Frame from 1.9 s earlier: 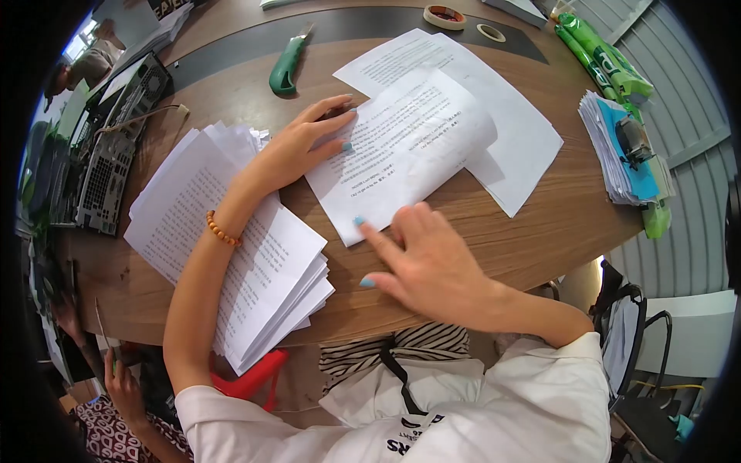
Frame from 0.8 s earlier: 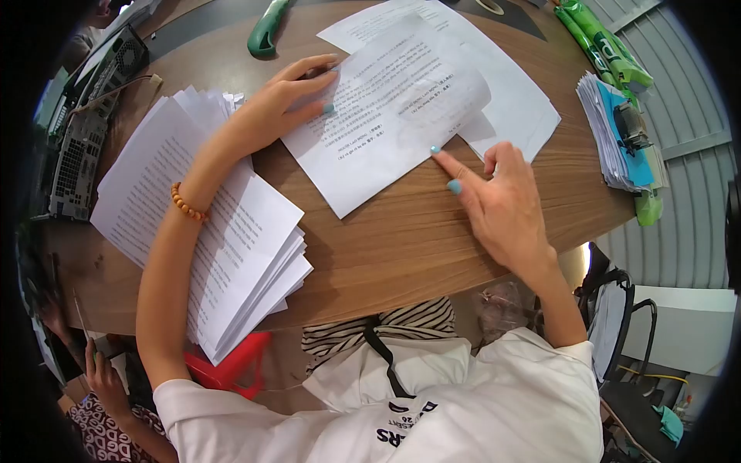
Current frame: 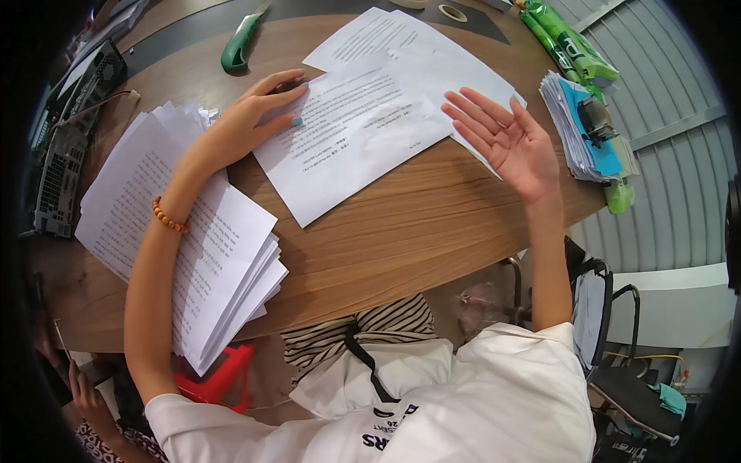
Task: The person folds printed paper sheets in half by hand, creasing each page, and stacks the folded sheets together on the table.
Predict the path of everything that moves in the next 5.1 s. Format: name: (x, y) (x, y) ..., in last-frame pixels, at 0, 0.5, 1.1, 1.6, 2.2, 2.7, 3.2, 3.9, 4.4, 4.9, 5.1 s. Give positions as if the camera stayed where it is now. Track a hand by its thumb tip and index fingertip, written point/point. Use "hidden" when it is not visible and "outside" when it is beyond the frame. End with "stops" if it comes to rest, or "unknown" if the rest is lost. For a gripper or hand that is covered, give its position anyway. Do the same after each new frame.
printed sheet with signature block: (351, 137) (346, 132) (121, 171) (158, 223) (204, 253) stops
half-printed white sheet: (446, 67) (446, 67) (446, 67) (446, 67) (420, 70) (345, 130) (357, 173) (351, 128) (347, 129) (348, 119) (348, 118)
left hand: (286, 120)/(308, 87) (293, 121)/(309, 91) (66, 88)/(106, 35) unknown
right hand: (513, 96)/(462, 92) (427, 151)/(415, 127) (171, 298)/(164, 293) (179, 304)/(175, 305) (425, 120)/(442, 80) (352, 291)/(338, 224) (420, 300)/(422, 290) (316, 106)/(298, 92) (314, 125)/(315, 117) (326, 162)/(317, 129) (322, 164)/(317, 128)

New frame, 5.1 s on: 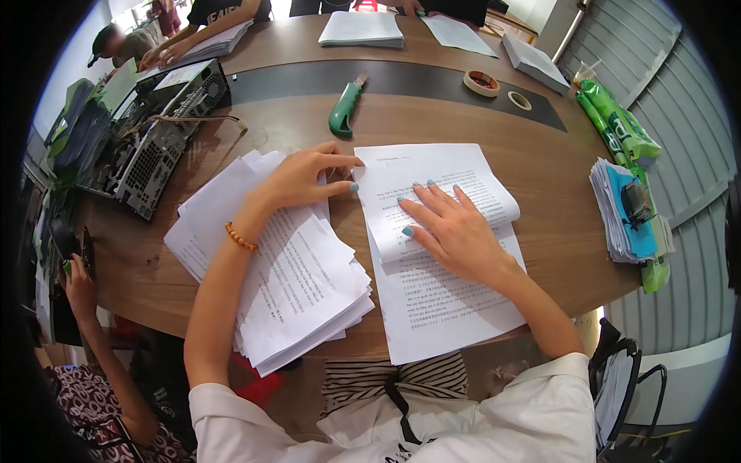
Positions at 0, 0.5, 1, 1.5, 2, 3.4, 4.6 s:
half-printed white sheet: (434, 199) (436, 202) (437, 199) (443, 198) (430, 182) (321, 140) (284, 280)
fully printed white sheet: (443, 295) (443, 295) (443, 295) (443, 295) (443, 295) (443, 295) (448, 214)
left hand: (346, 194)/(362, 165) (351, 192)/(367, 176) (348, 187)/(363, 176) (344, 187)/(364, 175) (347, 189)/(363, 176) (251, 96)/(280, 80) (365, 167)/(366, 169)
right hand: (411, 233)/(409, 202) (410, 238)/(404, 204) (431, 304)/(423, 249) (403, 324)/(394, 262) (485, 227)/(487, 197) (329, 241)/(318, 229) (461, 329)/(450, 270)

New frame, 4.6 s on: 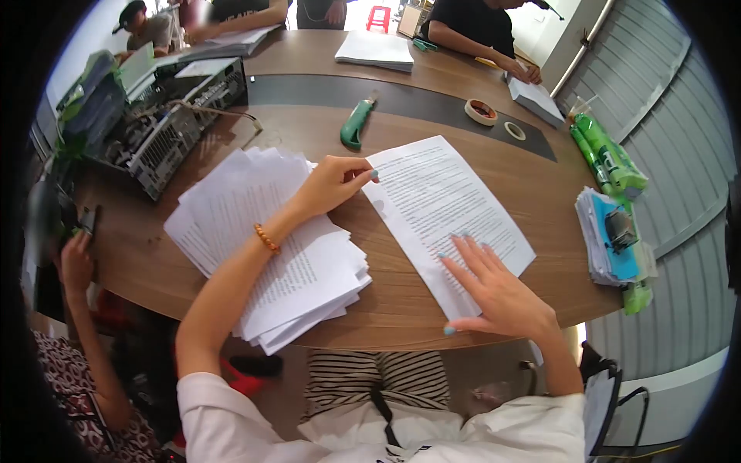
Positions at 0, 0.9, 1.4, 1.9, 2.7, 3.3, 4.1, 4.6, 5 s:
fully printed white sheet: (446, 220) (432, 229) (438, 222) (443, 210) (439, 217) (423, 217) (421, 207) stops
left hand: (372, 176)/(372, 179) (375, 194)/(370, 195) (376, 202)/(361, 198) (373, 181)/(356, 190) (374, 185)/(359, 193) (374, 187)/(372, 163) (380, 204)/(373, 167) stops
right hand: (451, 328)/(443, 273) (417, 191)/(398, 183) (434, 232)/(431, 196) (510, 177)/(512, 162) (563, 291)/(539, 263) (441, 252)/(428, 212) (441, 251)/(422, 215) (444, 247)/(419, 214) (436, 248)/(416, 212)

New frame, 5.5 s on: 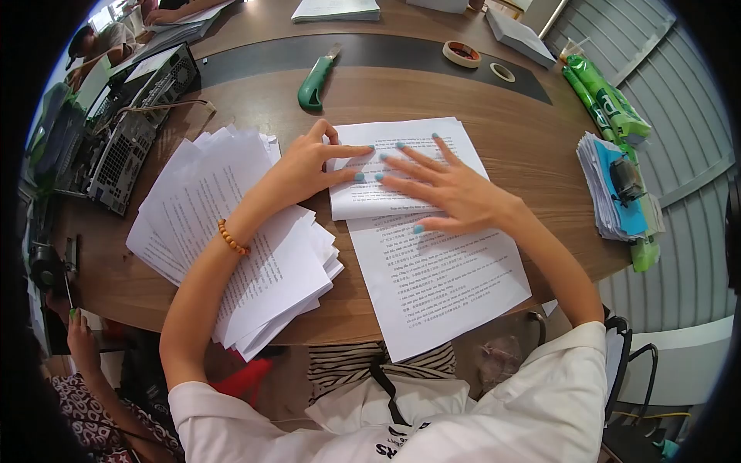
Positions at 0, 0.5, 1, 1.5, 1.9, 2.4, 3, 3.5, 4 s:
fully printed white sheet: (403, 168) (412, 171) (406, 170) (370, 112) (211, 205) (223, 218) (233, 221) stops
densely printed white sheet: (434, 260) (434, 260) (434, 260) (434, 260) (434, 260) (434, 260) (414, 231) (394, 180) (390, 173)
left hand: (354, 174)/(367, 150) (354, 176)/(367, 153) (351, 175)/(367, 152) (256, 85)/(286, 76) (189, 89)/(234, 60) (246, 95)/(249, 93) (322, 171)/(335, 163) (325, 175)/(336, 156) (328, 179)/(340, 158)
right hand: (412, 227)/(385, 182) (390, 281)/(361, 223) (483, 219)/(481, 179) (464, 128)/(464, 103) (253, 301)/(244, 290) (254, 311)/(245, 293) (495, 325)/(479, 299) (434, 136)/(420, 127) (418, 132)/(409, 122)

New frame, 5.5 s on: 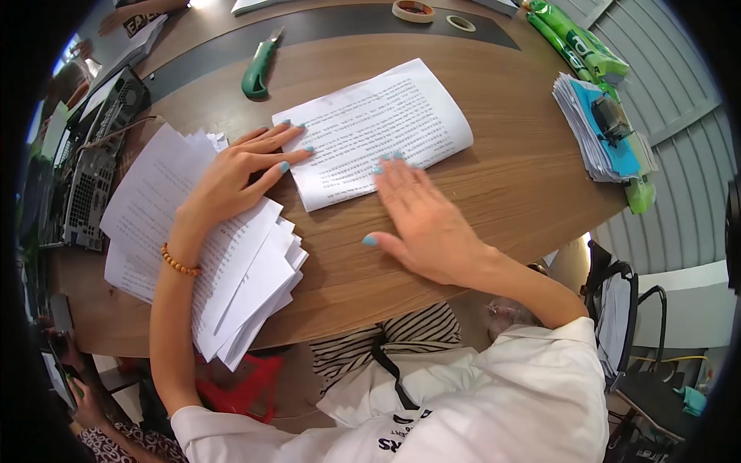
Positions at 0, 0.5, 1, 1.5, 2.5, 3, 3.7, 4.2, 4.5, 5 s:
densely printed white sheet: (373, 133) (388, 150) (397, 143) (390, 149) (150, 260) (174, 239) (218, 223) (183, 150) (195, 144) (213, 136)
stack of folded printed sheets: (206, 241) (206, 241) (206, 241) (206, 241) (195, 245) (219, 224) (240, 222) (185, 94) (237, 133) (242, 140)
left hand: (280, 166)/(305, 154) (279, 164)/(304, 149) (281, 166)/(303, 148) (266, 158)/(286, 132) (121, 309)/(136, 288) (181, 250)/(177, 217) (197, 250)/(196, 213) (146, 202)/(133, 161) (147, 205)/(130, 165) (151, 143)/(172, 126)
right hand: (367, 241)/(381, 178) (374, 233)/(397, 182) (314, 273)/(296, 215) (477, 179)/(466, 165) (184, 308)/(176, 293) (225, 341)/(213, 307) (313, 191)/(311, 166) (258, 158)/(244, 93) (272, 147)/(268, 99) (268, 140)/(264, 110)

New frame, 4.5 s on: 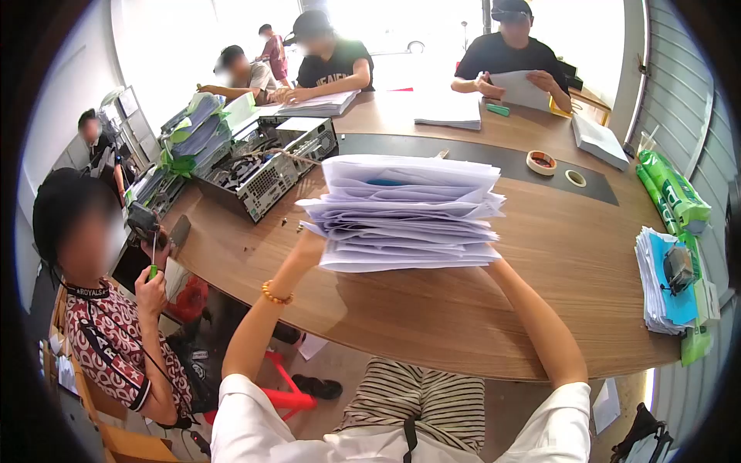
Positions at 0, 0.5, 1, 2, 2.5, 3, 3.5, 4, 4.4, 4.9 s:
densely printed white sheet: (390, 206) (400, 208) (348, 252) (414, 208) (432, 203) (409, 211) (413, 210) (395, 246) (389, 252) (428, 224)
stack of folded printed sheets: (403, 214) (403, 220) (359, 267) (414, 219) (423, 217) (406, 219) (407, 221) (379, 252) stops
left hand: (346, 218)/(342, 192) (363, 190)/(372, 188) (313, 231)/(323, 231) (354, 199)/(370, 195) (371, 222)/(390, 206) (363, 224)/(378, 216) (366, 221)/(373, 212) (330, 243)/(331, 236) (315, 234)/(332, 240) (309, 254)/(314, 257)
right hand: (423, 232)/(430, 203) (424, 225)/(426, 208) (402, 276)/(397, 253) (440, 223)/(438, 213) (450, 223)/(440, 215) (435, 225)/(431, 217) (436, 226)/(429, 221) (425, 248)/(422, 241) (419, 251)/(417, 241) (456, 222)/(450, 209)

